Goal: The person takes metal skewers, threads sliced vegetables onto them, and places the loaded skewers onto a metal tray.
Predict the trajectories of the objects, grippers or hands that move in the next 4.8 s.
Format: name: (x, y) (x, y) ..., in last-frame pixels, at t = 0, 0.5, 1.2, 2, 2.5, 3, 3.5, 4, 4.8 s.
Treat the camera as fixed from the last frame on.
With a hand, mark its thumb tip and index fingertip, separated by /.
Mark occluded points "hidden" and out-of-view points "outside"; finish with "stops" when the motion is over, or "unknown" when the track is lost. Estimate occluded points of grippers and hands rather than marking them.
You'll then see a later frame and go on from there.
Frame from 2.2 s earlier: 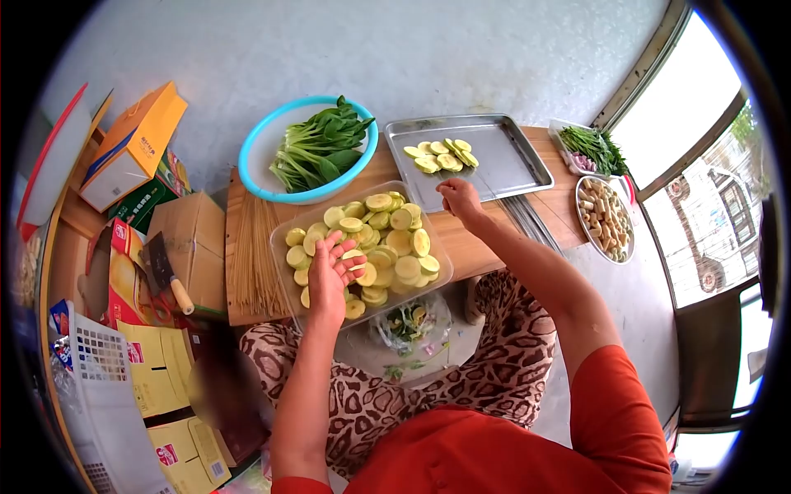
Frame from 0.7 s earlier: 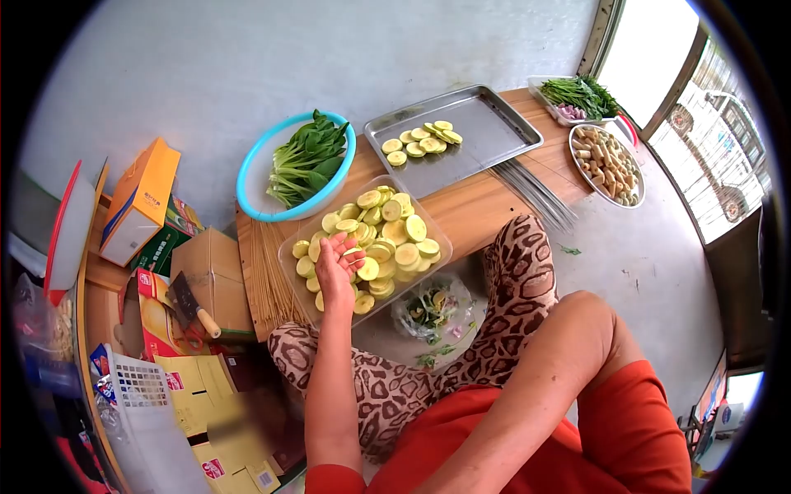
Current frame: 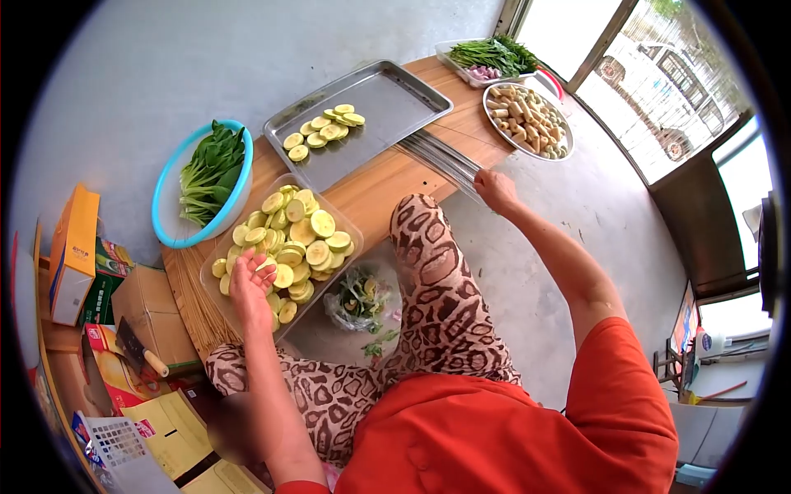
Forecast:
thin metal skewer: hidden (474, 188) (480, 215) (300, 309) (310, 264) (309, 273) (291, 298) stops
zucchini slice: hidden hidden hidden hidden (256, 286) (256, 279) (227, 269) stops
left hand: (238, 259)/(252, 251) (246, 257)/(259, 251) (240, 255)/(254, 248) (243, 260)/(262, 256) (225, 268)/(226, 264) (268, 286)/(248, 267) (214, 272)/(230, 255) stops
right hand: (473, 183)/(476, 182) (474, 199)/(478, 196) (494, 233)/(496, 238) (311, 318)/(314, 321) (308, 255)/(307, 263) (310, 265)/(308, 273) (298, 294)/(295, 304) stops

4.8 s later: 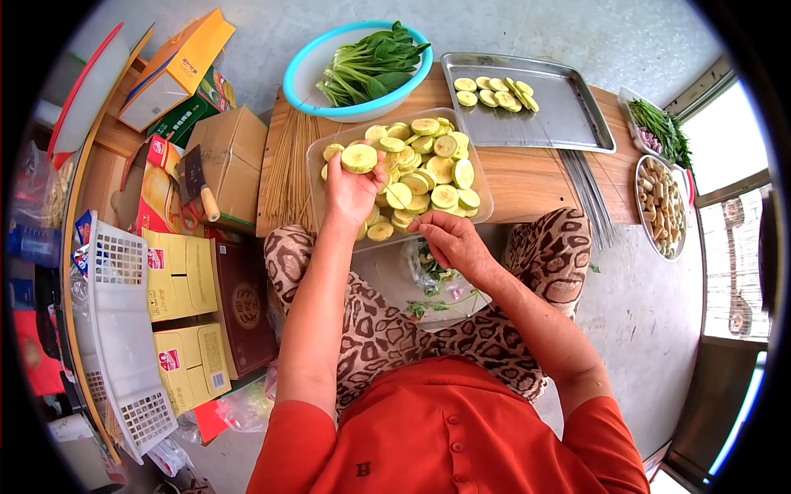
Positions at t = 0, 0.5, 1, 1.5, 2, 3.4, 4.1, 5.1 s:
thin metal skewer: (413, 224) (411, 224) (405, 214) (403, 207) (442, 181) (413, 230) (412, 231) (407, 226)
zucchini slice: (358, 158) (364, 159) (376, 162) (392, 170) (440, 154) (399, 207) (396, 207) (394, 201)
left hand: (341, 151)/(369, 143) (348, 150)/(377, 143) (360, 152)/(390, 146) (375, 157)/(407, 153) (386, 165)/(385, 168) (332, 149)/(364, 145) (337, 152)/(369, 148) (347, 151)/(378, 149)
right hand: (424, 226)/(411, 233) (421, 225)/(410, 233) (414, 213)/(401, 219) (412, 197)/(400, 204) (452, 181)/(440, 186) (423, 230)/(414, 239) (420, 231)/(412, 240) (416, 227)/(407, 236)

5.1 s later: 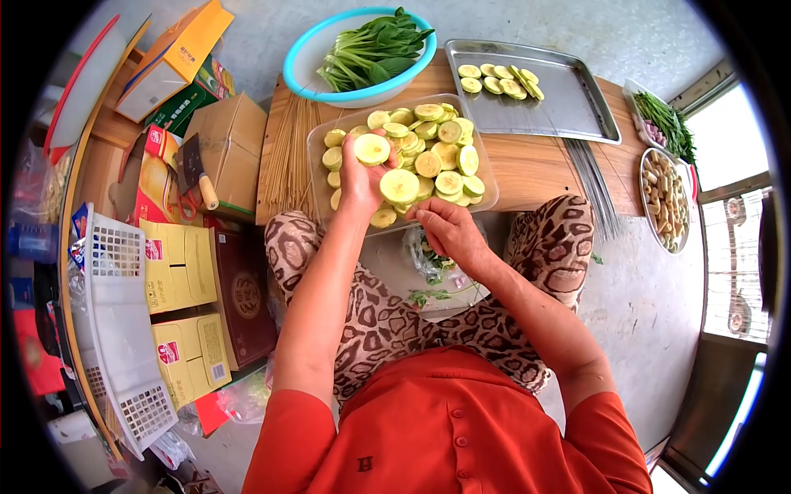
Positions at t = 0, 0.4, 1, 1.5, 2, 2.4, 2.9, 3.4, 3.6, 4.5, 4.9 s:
thin metal skewer: (412, 212) (411, 206) (407, 209) (406, 208) (403, 207) (398, 207) (499, 136) (512, 109) (503, 99) (504, 108) (504, 108)
zucchini slice: (398, 186) (399, 180) (389, 178) (391, 179) (393, 182) (371, 170) (480, 97) (500, 85) (492, 82) stops
zucchini slice: (371, 149) (379, 151) (368, 150) (371, 150) (373, 149) (346, 143) (466, 74) (491, 72) (485, 70) (482, 77) (482, 77)
left hand: (349, 136)/(381, 134) (360, 136)/(392, 137) (350, 138)/(378, 133) (354, 138)/(382, 134) (352, 134)/(385, 132) (315, 135)/(354, 118) (331, 130)/(361, 126) (344, 126)/(378, 126) (346, 125)/(380, 125) (363, 128)/(389, 132) (374, 136)/(393, 139)
right hand: (421, 213)/(411, 222) (420, 206)/(409, 215) (413, 212)/(409, 220) (412, 208)/(406, 220) (407, 202)/(401, 215) (412, 210)/(407, 217) (506, 138)/(496, 142) (514, 107)/(510, 110) (500, 97)/(498, 101) (564, 132)/(561, 133) (599, 205)/(601, 205)

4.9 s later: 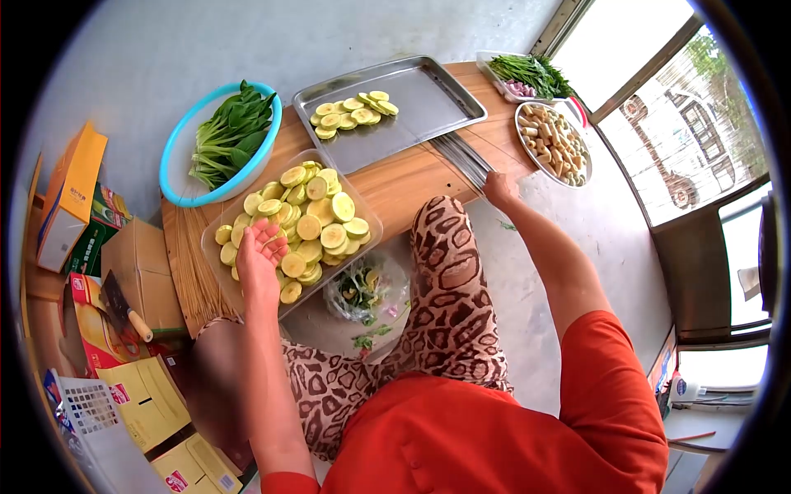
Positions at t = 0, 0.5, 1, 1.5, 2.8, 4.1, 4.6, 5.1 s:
thin metal skewer: hidden (478, 180) (473, 190) (340, 286) (319, 245) (300, 286) stops
large pale zucchini slice: hidden hidden hidden hidden (252, 229) (248, 245) stops
left hand: (247, 228)/(265, 222) (259, 225)/(275, 220) (243, 229)/(261, 223) (252, 228)/(273, 227) (233, 230)/(246, 223) (230, 238)/(246, 224) stops
right hand: (486, 185)/(489, 183) (486, 186)/(485, 186) (480, 188)/(480, 193) (351, 291)/(352, 292) (326, 241)/(316, 248) (312, 284)/(302, 293) stops

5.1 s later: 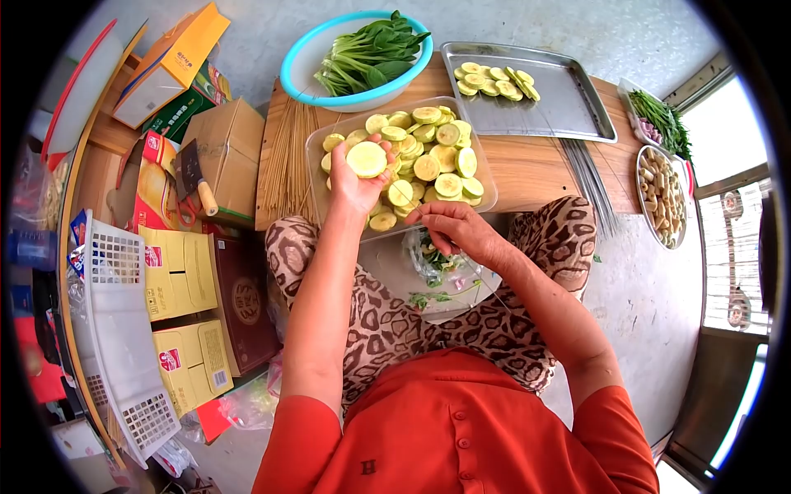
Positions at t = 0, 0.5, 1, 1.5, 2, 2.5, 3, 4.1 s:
thin metal skewer: (412, 216) (412, 216) (412, 217) (411, 218) (411, 215) (404, 210) (408, 200) (401, 211)
large pale zucchini slice: (366, 159) (367, 159) (367, 160) (368, 160) (377, 163) (369, 161) (389, 165) (361, 156)
left hand: (344, 141)/(377, 137) (344, 141)/(379, 138) (345, 142)/(380, 138) (346, 141)/(380, 139) (355, 143)/(391, 143) (343, 142)/(381, 138) (363, 142)/(405, 144) (328, 136)/(381, 131)
right hand: (426, 220)/(413, 226) (427, 220)/(412, 226) (426, 220)/(413, 226) (426, 220)/(411, 226) (422, 219)/(409, 225) (414, 213)/(399, 219) (412, 200)/(400, 209) (411, 221)/(405, 224)

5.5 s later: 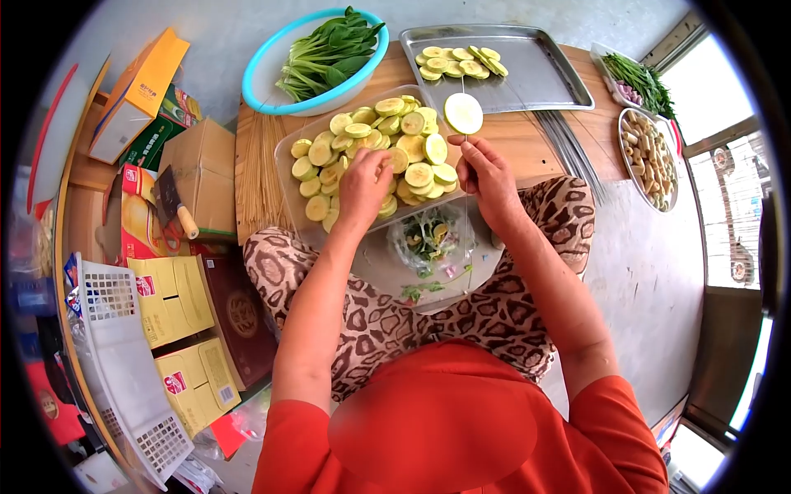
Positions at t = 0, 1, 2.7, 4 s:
thin metal skewer: (465, 141) (499, 130) hidden (389, 214)
large pale zucchini slice: (463, 114) (503, 104) hidden (372, 191)
left hand: (389, 167)/(387, 154) (439, 150)/(427, 141) (307, 152)/(330, 142) (316, 148)/(343, 142)
right hand: (466, 146)/(452, 144) (501, 134)/(485, 132) unknown

